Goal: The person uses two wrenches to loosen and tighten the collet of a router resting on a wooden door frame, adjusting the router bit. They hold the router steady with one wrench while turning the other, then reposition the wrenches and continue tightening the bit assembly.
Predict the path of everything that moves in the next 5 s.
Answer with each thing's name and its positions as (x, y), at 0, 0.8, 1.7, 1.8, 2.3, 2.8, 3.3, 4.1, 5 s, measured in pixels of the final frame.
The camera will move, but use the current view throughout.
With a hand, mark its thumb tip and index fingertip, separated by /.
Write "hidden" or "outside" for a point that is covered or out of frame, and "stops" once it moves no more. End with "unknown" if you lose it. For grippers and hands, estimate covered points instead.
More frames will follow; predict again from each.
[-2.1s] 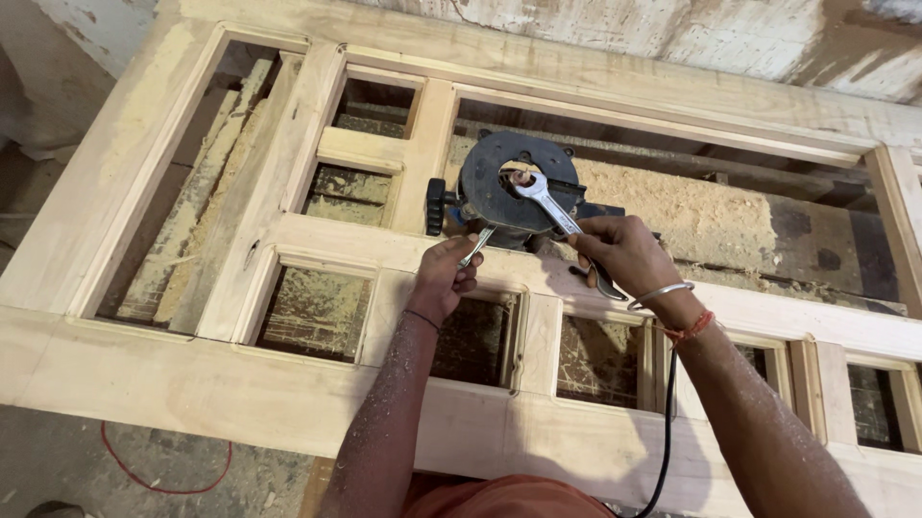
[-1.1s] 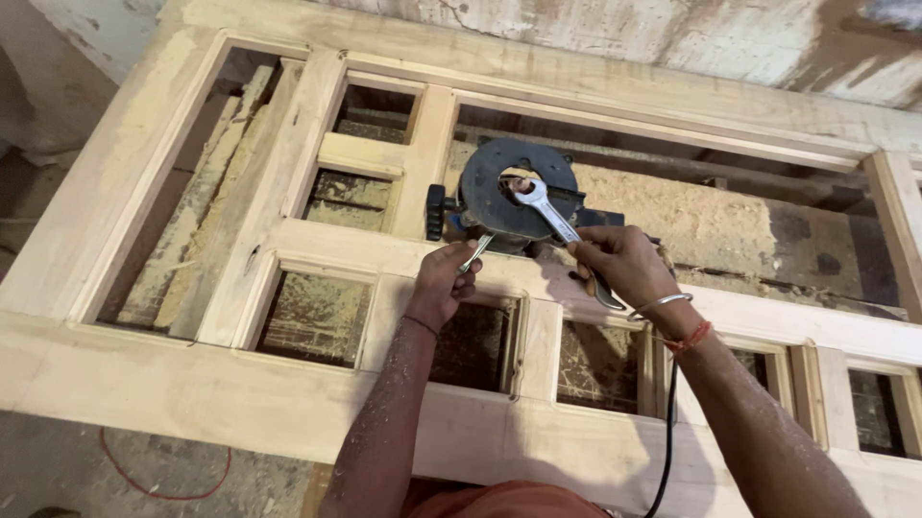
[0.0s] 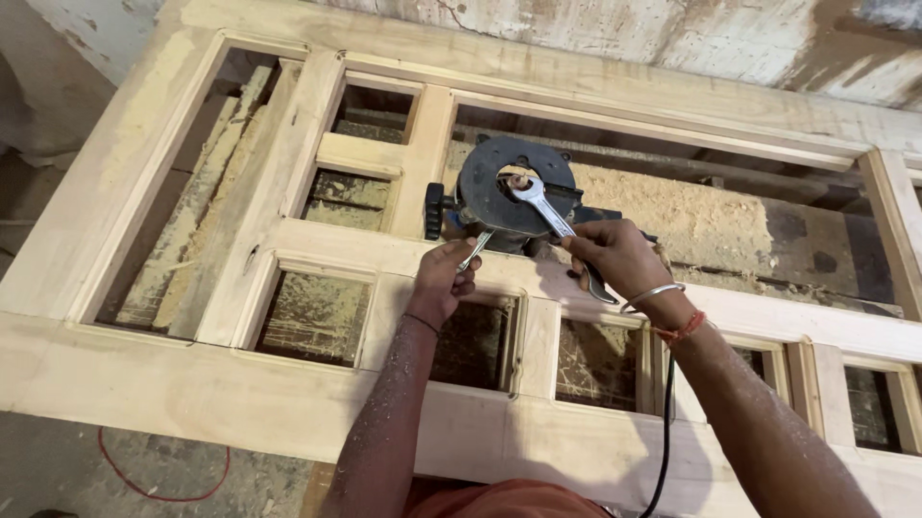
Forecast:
large silver open-end wrench: (566, 232) (556, 235) (559, 235) (559, 235) (559, 235) (559, 236) (562, 240) (549, 363) (548, 376)
left hand: (471, 243)/(472, 247) (470, 242)/(471, 246) (469, 241)/(479, 255) (467, 241)/(477, 258) (450, 237)/(443, 246) (506, 193)/(503, 159) (507, 193)/(514, 177) stops
right hand: (568, 242)/(562, 248) (559, 250)/(559, 274) (560, 248)/(561, 274) (560, 247)/(561, 273) (560, 247)/(558, 271) (559, 246)/(558, 269) (559, 249)/(560, 276) (537, 376)/(554, 388) (563, 216)/(562, 206)

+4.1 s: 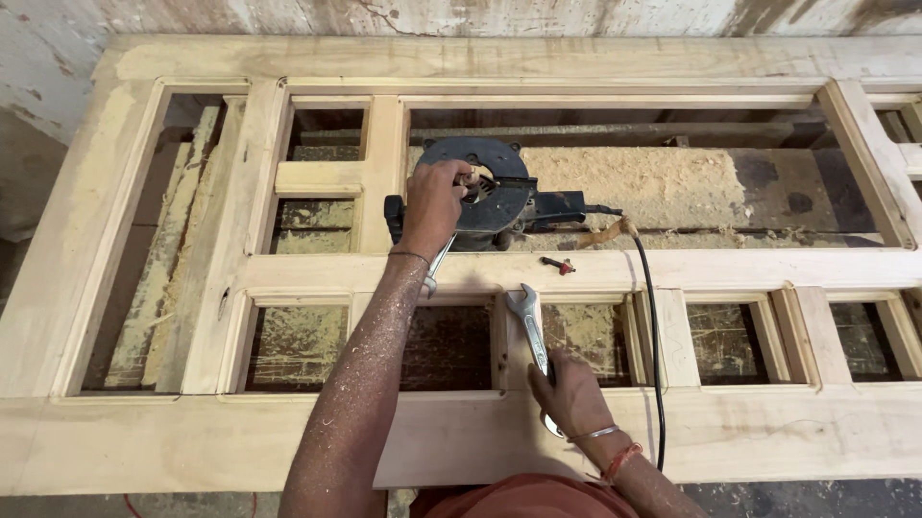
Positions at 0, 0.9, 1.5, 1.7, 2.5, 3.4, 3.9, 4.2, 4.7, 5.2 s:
right hand: (529, 366)/(548, 374) (523, 204)/(522, 194) (468, 185)/(474, 150) (469, 185)/(472, 152) (467, 190)/(463, 157) (468, 188)/(463, 159) (468, 187)/(461, 157) (467, 186)/(469, 169) (470, 190)/(466, 162) (481, 190)/(469, 160)

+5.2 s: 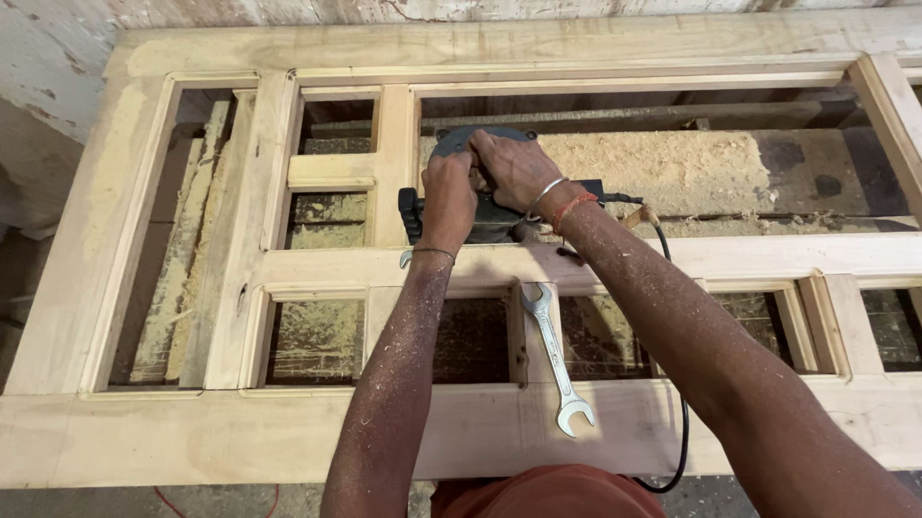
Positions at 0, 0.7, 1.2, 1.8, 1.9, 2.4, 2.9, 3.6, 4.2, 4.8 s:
large silver open-end wrench: (556, 357) (556, 357) (547, 354) (538, 272) (533, 263) (521, 255) (498, 260) (536, 241) (502, 254) (460, 251)
right hand: (496, 180)/(483, 150) (546, 162)/(551, 151) (546, 373)/(562, 366) (528, 270)/(537, 293) (522, 263)/(531, 287) (515, 256)/(520, 278) (490, 254)/(487, 271) (531, 224)/(530, 248) (504, 248)/(491, 263) (456, 249)/(454, 265)

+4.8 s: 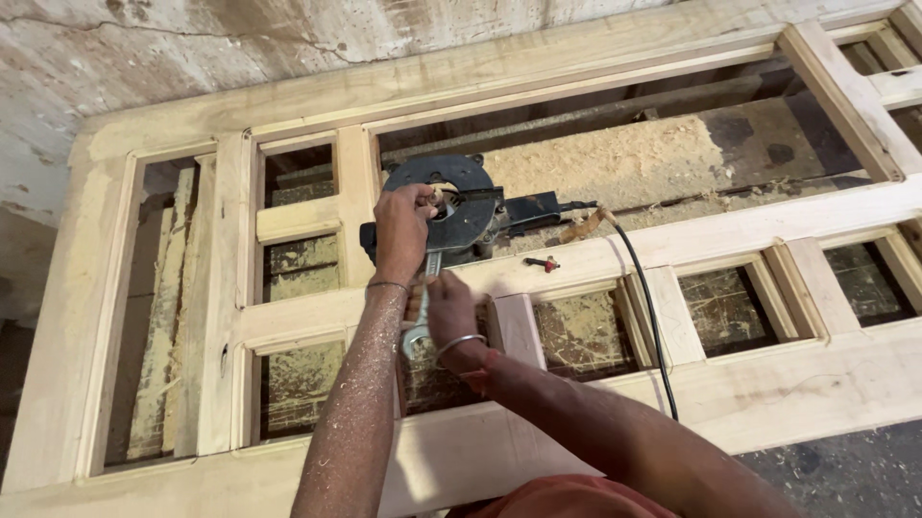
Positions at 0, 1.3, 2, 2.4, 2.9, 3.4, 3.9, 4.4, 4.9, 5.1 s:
large silver open-end wrench: (431, 276) (502, 252) (499, 261) (466, 274) (432, 280) (427, 282) (427, 288) (392, 288) (398, 291) (418, 304)
right hand: (428, 274)/(430, 291) (502, 243)/(500, 261) (494, 244)/(496, 264) (469, 266)/(463, 283) (433, 266)/(423, 278) (426, 272)/(429, 293) (425, 273)/(425, 292) (391, 279)/(391, 283) (407, 279)/(402, 292) (416, 299)/(413, 313)

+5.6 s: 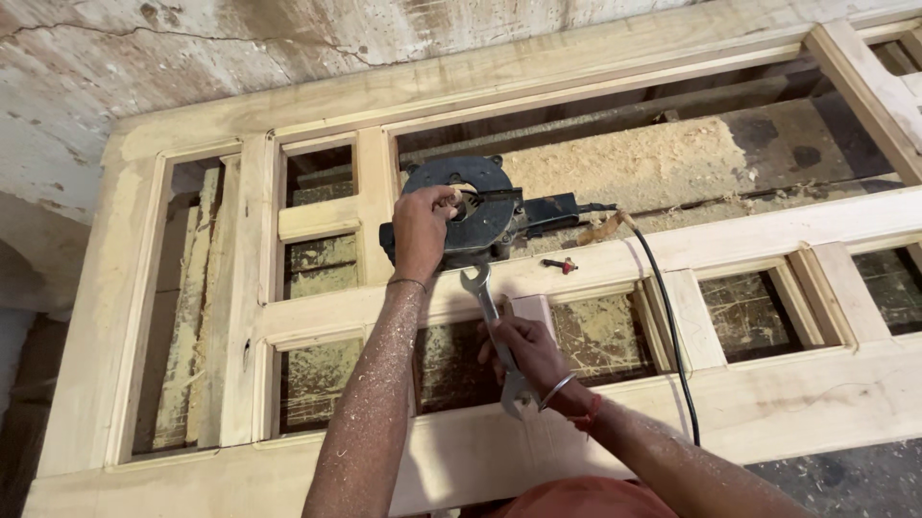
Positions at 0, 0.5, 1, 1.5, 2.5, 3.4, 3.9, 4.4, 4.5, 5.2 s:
large silver open-end wrench: (496, 337) (525, 279) (505, 267) (465, 277) (446, 285) (414, 290) (407, 282) (415, 301) (442, 306) (527, 274)
left hand: (454, 208)/(453, 192) (455, 209)/(453, 192) (454, 211)/(451, 194) (453, 213)/(449, 193) (456, 218)/(453, 201) (459, 219)/(459, 212) (462, 218)/(459, 210) (462, 216)/(458, 205) (461, 215)/(455, 201) (456, 205)/(452, 193)
right hand: (498, 323)/(482, 335) (516, 287)/(520, 271) (495, 266)/(506, 270) (457, 276)/(462, 280) (443, 274)/(444, 291) (408, 285)/(400, 289) (404, 283)/(388, 276) (414, 312)/(405, 318) (433, 320)/(420, 334) (515, 271)/(524, 269)

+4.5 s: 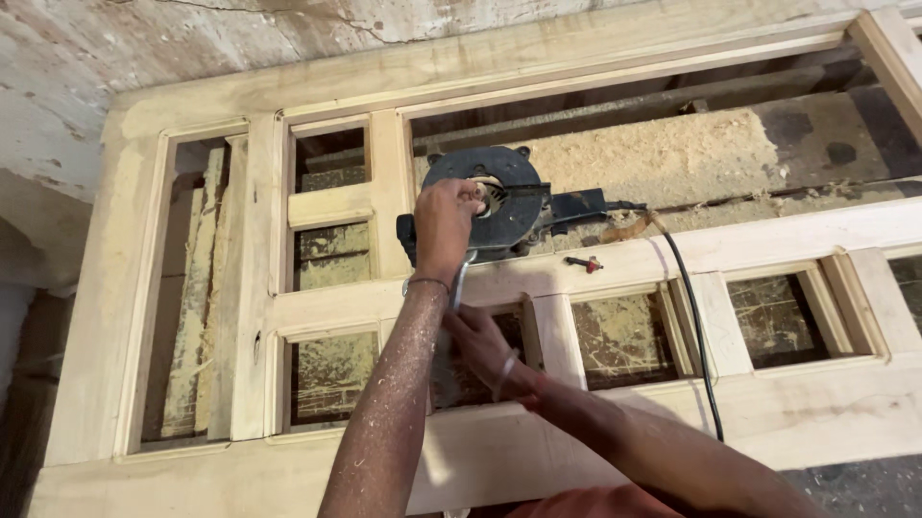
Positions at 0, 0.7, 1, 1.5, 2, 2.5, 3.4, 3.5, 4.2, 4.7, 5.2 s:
large silver open-end wrench: (455, 299) (546, 270) (541, 263) (529, 250) (513, 259) (507, 267) (477, 276) (477, 275) (494, 281) (477, 278) (490, 286)
small silver wrench: hidden (438, 304) (438, 304) (438, 304) (438, 304) (455, 275) (483, 266) (479, 269) (489, 263) (524, 263) (526, 285)
left hand: (480, 205)/(474, 191) (474, 195)/(471, 183) (472, 196)/(472, 185) (467, 195)/(467, 180) (404, 219)/(396, 210) (436, 264)/(433, 259) (457, 274)/(473, 291) (460, 279)/(474, 286) (494, 273)/(504, 288) (516, 258)/(535, 272) (492, 257)/(523, 257)
right hand: (447, 314)/(433, 327) (534, 266)/(542, 264) (528, 263)/(537, 258) (520, 250)/(535, 255) (502, 253)/(511, 273) (506, 275)/(501, 285) (475, 288)/(459, 310) (476, 287)/(459, 310) (479, 309)/(494, 332) (462, 306)/(469, 339) (492, 326)/(471, 332)

